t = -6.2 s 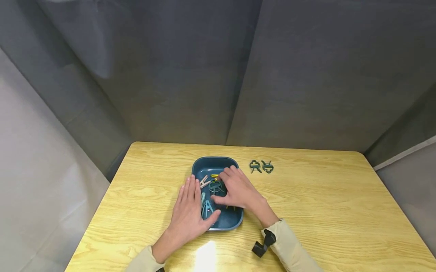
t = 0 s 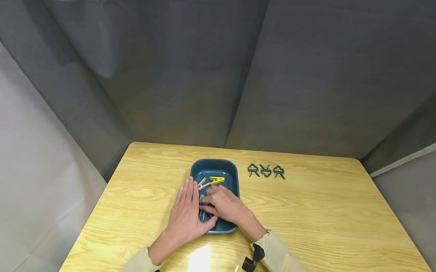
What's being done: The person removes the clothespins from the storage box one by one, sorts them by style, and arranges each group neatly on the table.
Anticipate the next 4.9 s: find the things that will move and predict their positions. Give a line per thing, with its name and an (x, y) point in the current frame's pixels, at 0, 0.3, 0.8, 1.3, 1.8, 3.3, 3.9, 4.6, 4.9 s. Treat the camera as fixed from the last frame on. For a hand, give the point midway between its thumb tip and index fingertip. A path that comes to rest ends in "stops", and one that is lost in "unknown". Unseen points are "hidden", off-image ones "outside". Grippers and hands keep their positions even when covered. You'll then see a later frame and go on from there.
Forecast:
mint green clothespin: (202, 198) (203, 203) (204, 192) (205, 195) (206, 194) (206, 196) (206, 197) (209, 200) (215, 191)
right hand: (206, 204) (211, 201) (213, 196) (214, 194) (213, 192) (211, 193) (211, 195) (215, 199) (219, 191)

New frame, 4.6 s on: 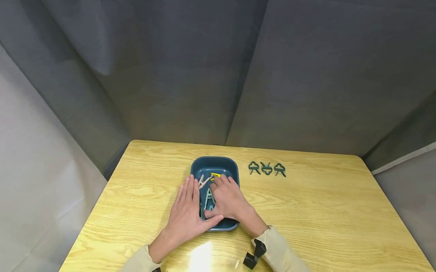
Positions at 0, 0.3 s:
mint green clothespin: (209, 198) (215, 189)
right hand: (215, 198) (219, 189)

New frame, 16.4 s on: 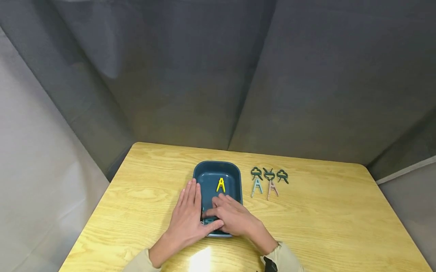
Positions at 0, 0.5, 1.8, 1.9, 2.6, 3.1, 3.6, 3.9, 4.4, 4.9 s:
light blue clothespin: (210, 221) hidden hidden hidden (215, 211) (205, 220) stops
dark teal clothespin: hidden (203, 218) (209, 206) (209, 203) (212, 200) (213, 202) (213, 203) stops
right hand: (213, 219) (212, 211) (224, 203) (224, 204) (226, 198) (225, 201) (224, 206) (219, 203) (219, 204) (223, 209)

